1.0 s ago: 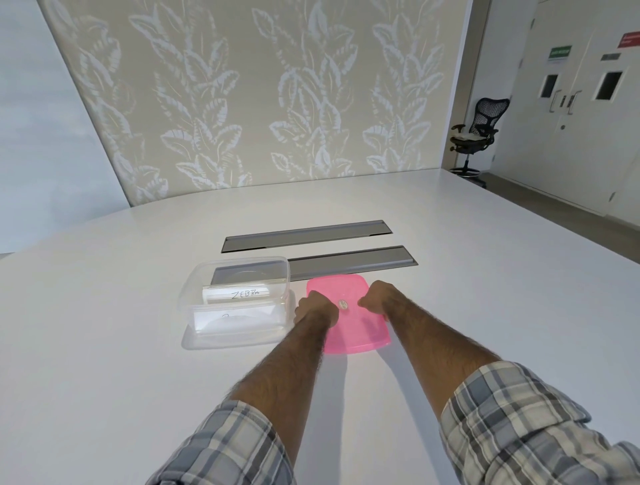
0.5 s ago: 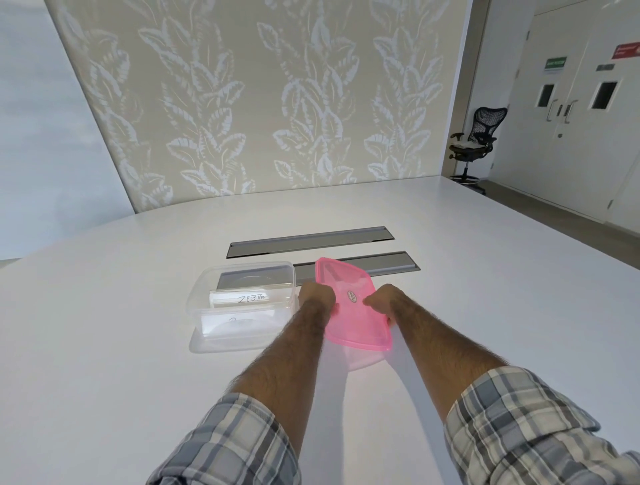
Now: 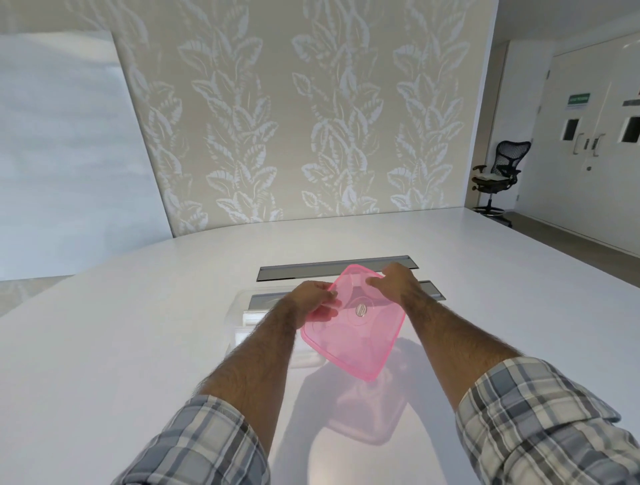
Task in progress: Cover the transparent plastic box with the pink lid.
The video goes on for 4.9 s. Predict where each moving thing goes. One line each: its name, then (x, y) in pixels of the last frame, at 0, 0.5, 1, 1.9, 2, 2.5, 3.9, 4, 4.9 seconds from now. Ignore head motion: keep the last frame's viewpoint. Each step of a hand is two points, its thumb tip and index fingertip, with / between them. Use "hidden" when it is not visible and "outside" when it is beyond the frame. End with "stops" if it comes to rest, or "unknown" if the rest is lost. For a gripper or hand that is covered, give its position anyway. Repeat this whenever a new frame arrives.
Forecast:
pink plastic lid: (356, 319) (312, 312) (277, 293) (277, 299) (276, 301) (275, 304) (280, 307) stops
left hand: (334, 294)/(338, 293) (278, 282)/(276, 290) (216, 291)/(218, 294) (226, 285)/(230, 290) (225, 287)/(230, 292) (226, 292)/(229, 297) (235, 292)/(236, 292) (237, 288)/(236, 290) (236, 290)/(240, 286)
right hand: (365, 280)/(382, 286) (337, 270)/(344, 276) (313, 266)/(328, 272) (312, 277)/(326, 282) (310, 280)/(321, 285) (308, 286)/(319, 291) (318, 282)/(324, 286) stops

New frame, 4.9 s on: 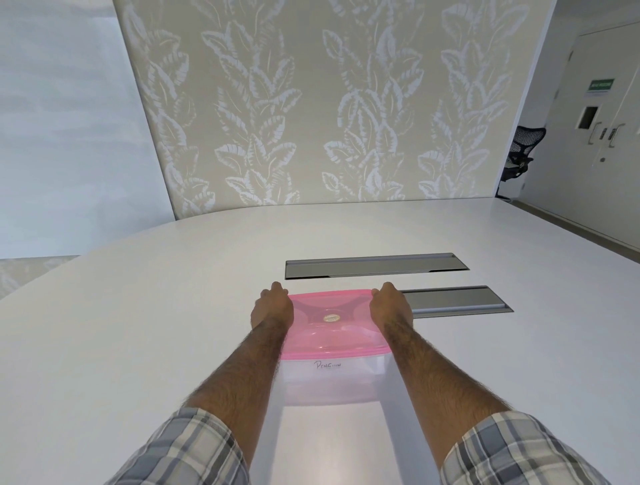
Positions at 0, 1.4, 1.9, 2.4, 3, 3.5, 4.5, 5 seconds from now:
left hand: (277, 298)/(279, 293) (324, 307)/(292, 286) (326, 308)/(293, 286) stops
right hand: (378, 290)/(383, 294) (377, 282)/(376, 293) (357, 276)/(363, 283) (350, 272)/(362, 281) (368, 274)/(376, 291) (391, 305)/(398, 330) (340, 308)/(362, 290) (340, 310)/(363, 292)

